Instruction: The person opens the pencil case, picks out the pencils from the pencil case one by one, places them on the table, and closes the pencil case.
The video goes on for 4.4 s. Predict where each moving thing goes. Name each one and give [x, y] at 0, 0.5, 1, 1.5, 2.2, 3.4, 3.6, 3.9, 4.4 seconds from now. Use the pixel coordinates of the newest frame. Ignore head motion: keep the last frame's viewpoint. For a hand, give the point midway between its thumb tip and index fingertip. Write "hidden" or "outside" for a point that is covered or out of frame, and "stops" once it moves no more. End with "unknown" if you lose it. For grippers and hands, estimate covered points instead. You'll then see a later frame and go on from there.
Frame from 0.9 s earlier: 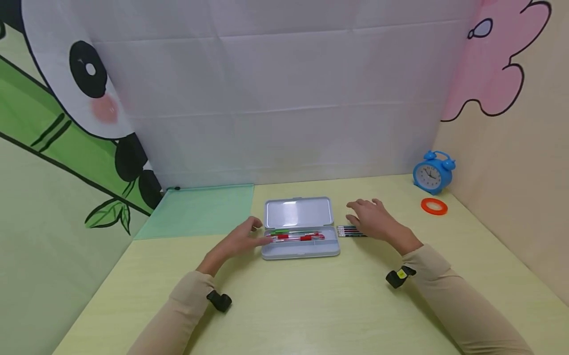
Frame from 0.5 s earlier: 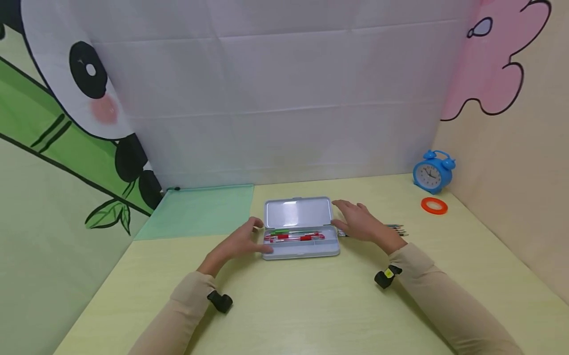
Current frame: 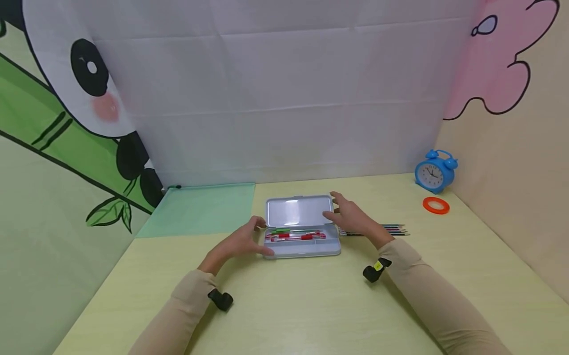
right hand: [319, 202] [325, 195] [321, 197] [316, 215] [316, 231] [318, 241] stops

